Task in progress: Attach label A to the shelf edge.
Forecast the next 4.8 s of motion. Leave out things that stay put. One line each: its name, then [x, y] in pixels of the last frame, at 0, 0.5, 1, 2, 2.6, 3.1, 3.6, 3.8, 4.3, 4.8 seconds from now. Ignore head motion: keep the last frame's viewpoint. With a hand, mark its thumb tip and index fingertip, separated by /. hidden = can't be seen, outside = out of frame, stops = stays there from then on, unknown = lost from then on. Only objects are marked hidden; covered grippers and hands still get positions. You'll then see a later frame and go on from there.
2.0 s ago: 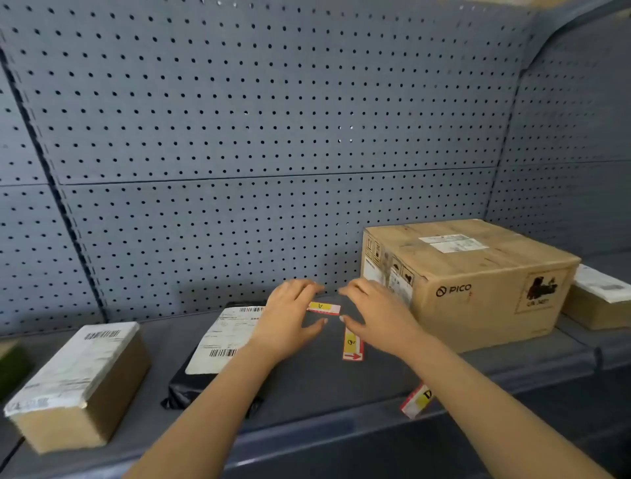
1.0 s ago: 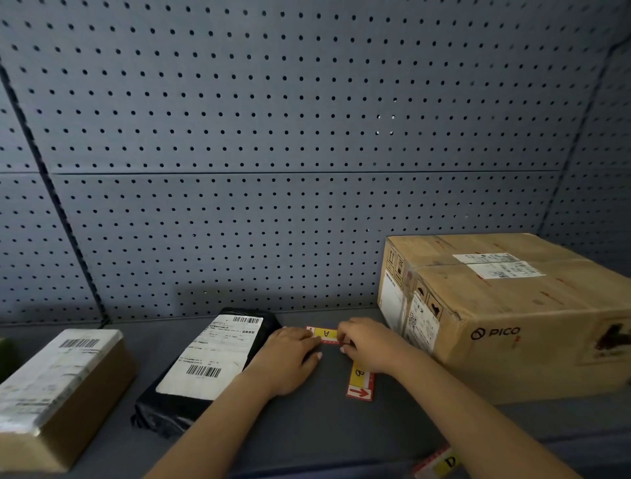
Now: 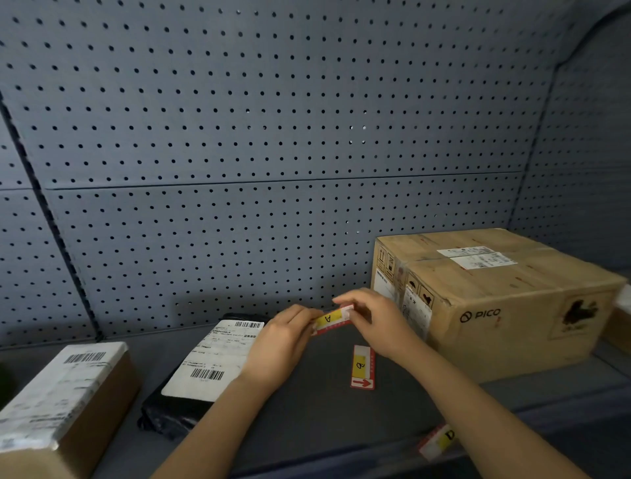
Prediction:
red and yellow label A: [332, 319] [333, 311] [355, 334] outside hidden hidden outside outside outside outside
left hand: [315, 324]/[322, 315] [317, 327]/[321, 308] [343, 322]/[345, 313] outside unknown
right hand: [348, 311]/[333, 297] [345, 307]/[351, 293] [356, 336]/[358, 309] outside/[179, 458] unknown

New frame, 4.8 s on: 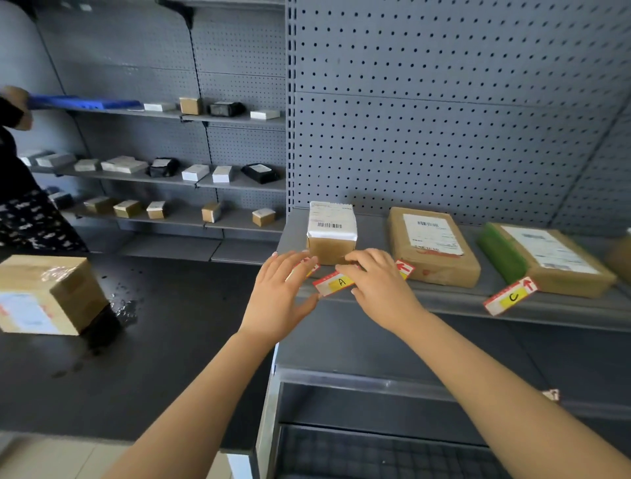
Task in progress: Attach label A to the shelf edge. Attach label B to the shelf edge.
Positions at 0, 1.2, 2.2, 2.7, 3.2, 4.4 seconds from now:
left hand: [317, 294]/[313, 262] outside outside outside outside outside
right hand: [362, 294]/[344, 272] outside outside outside outside outside

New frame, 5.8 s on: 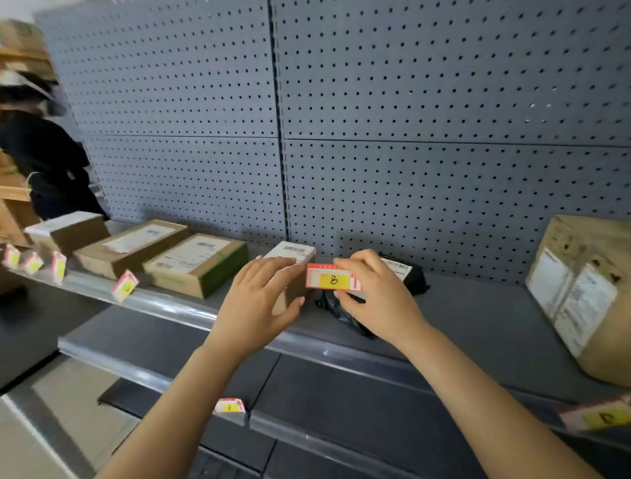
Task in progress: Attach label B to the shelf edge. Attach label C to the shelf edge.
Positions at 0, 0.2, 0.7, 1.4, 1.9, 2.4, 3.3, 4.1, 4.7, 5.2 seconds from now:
red and yellow label B: [333, 278] [250, 288] [74, 304] [57, 267] [82, 272] [80, 279] stops
red and yellow label C: [124, 286] [124, 286] [124, 286] [124, 286] [124, 286] [124, 286] [124, 286] [124, 286] [126, 288] [145, 296]
left hand: [299, 299]/[299, 268] [211, 315]/[215, 278] [11, 339]/[22, 297] [19, 295]/[21, 268] [43, 291]/[48, 268] [42, 294]/[54, 273] [7, 314]/[19, 289] [5, 335]/[19, 306] [70, 302]/[75, 275] [98, 289]/[103, 263]
right hand: [338, 292]/[336, 261] [253, 301]/[249, 269] [71, 320]/[68, 285] [61, 273]/[49, 252] [87, 277]/[76, 258] [82, 276]/[77, 266] [28, 314]/[40, 299] [27, 335]/[40, 315] [94, 292]/[99, 273] [117, 276]/[117, 276]

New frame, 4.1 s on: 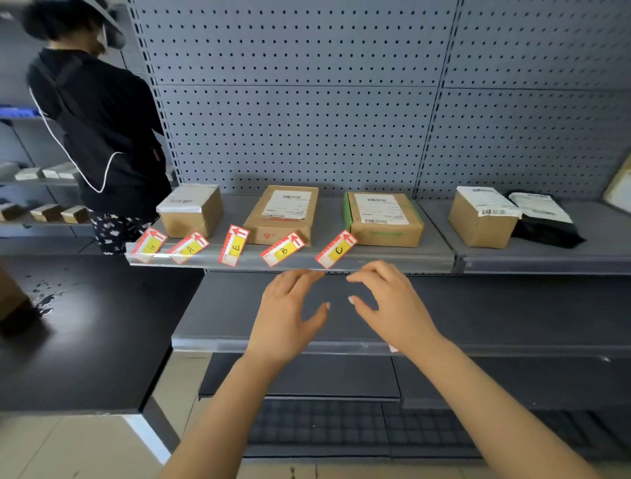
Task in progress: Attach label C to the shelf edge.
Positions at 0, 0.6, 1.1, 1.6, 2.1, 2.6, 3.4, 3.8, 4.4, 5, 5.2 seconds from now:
red and yellow label C: [336, 249] [335, 250] [334, 255] [387, 239] [397, 248] [396, 250] [391, 261] stops
left hand: [326, 303]/[321, 274] [331, 266]/[325, 240] [330, 253]/[325, 226] [366, 252]/[363, 227] [371, 271]/[369, 251] [365, 266]/[366, 253] [373, 265]/[367, 251] [361, 278]/[349, 259] [311, 307]/[297, 286] [420, 355]/[425, 329] [497, 384]/[502, 353]
right hand: [353, 297]/[349, 278] [357, 252]/[349, 233] [346, 237]/[339, 238] [404, 227]/[396, 222] [418, 238]/[412, 233] [416, 239]/[409, 234] [408, 257]/[401, 249] [378, 272]/[373, 263] [324, 304]/[313, 273] [442, 365]/[447, 329] [527, 408]/[540, 367]

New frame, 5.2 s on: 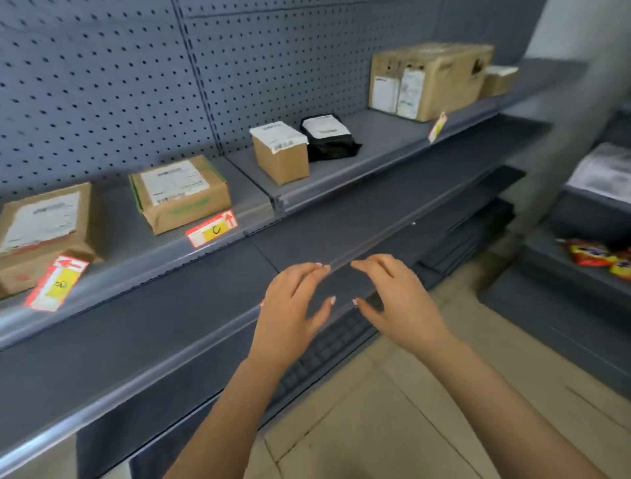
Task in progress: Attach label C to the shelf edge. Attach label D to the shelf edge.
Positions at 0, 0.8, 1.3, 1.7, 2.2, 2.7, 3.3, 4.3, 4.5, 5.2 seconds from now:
red and yellow label D: [438, 127] [438, 127] [438, 127] [438, 127] [438, 130] [443, 106] [422, 133] [326, 146] [318, 144] [322, 154]
left hand: [331, 297]/[326, 269] [555, 236]/[551, 204] [528, 170]/[526, 148] [479, 135]/[476, 118] [453, 127]/[439, 118] [452, 129]/[442, 116] [428, 152]/[418, 135] [313, 176]/[296, 158] [292, 178]/[274, 162] [300, 191]/[291, 178]
right hand: [356, 302]/[354, 265] [586, 239]/[590, 200] [547, 172]/[549, 145] [500, 132]/[497, 110] [454, 126]/[444, 110] [455, 95]/[453, 96] [424, 123]/[420, 125] [327, 141]/[325, 140] [319, 140]/[315, 139] [329, 150]/[323, 148]

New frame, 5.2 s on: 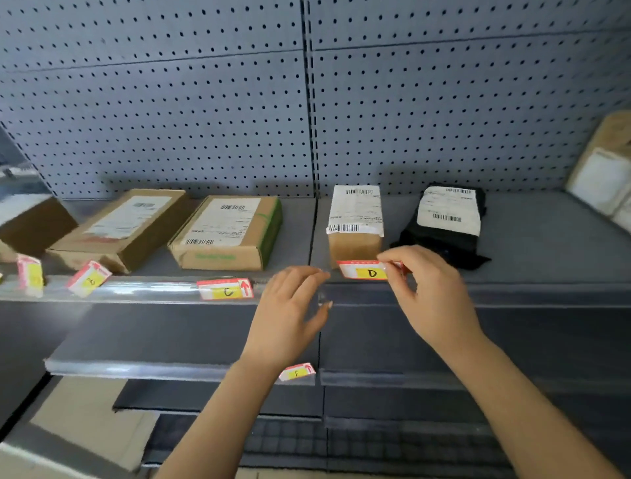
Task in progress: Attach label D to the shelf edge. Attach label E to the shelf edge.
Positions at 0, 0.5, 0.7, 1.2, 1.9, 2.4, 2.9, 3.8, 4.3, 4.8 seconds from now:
red and yellow label D: [367, 271] [373, 284] [375, 279] [371, 287] [380, 299] [380, 299] hidden hidden hidden hidden
red and yellow label E: [31, 275] [31, 275] [31, 275] [31, 275] [31, 275] [31, 275] [31, 275] [31, 275] [34, 273] [45, 275]
left hand: [325, 300]/[324, 276] [339, 304]/[345, 279] [342, 297]/[345, 277] [344, 299]/[343, 276] [320, 317]/[303, 283] [195, 378]/[161, 342] outside outside outside outside
right hand: [386, 267]/[382, 258] [397, 279]/[392, 274] [398, 272]/[394, 268] [391, 277]/[387, 279] [344, 298]/[338, 284] [215, 357]/[205, 341] [15, 375]/[4, 357] outside [3, 286]/outside [17, 282]/[6, 259]

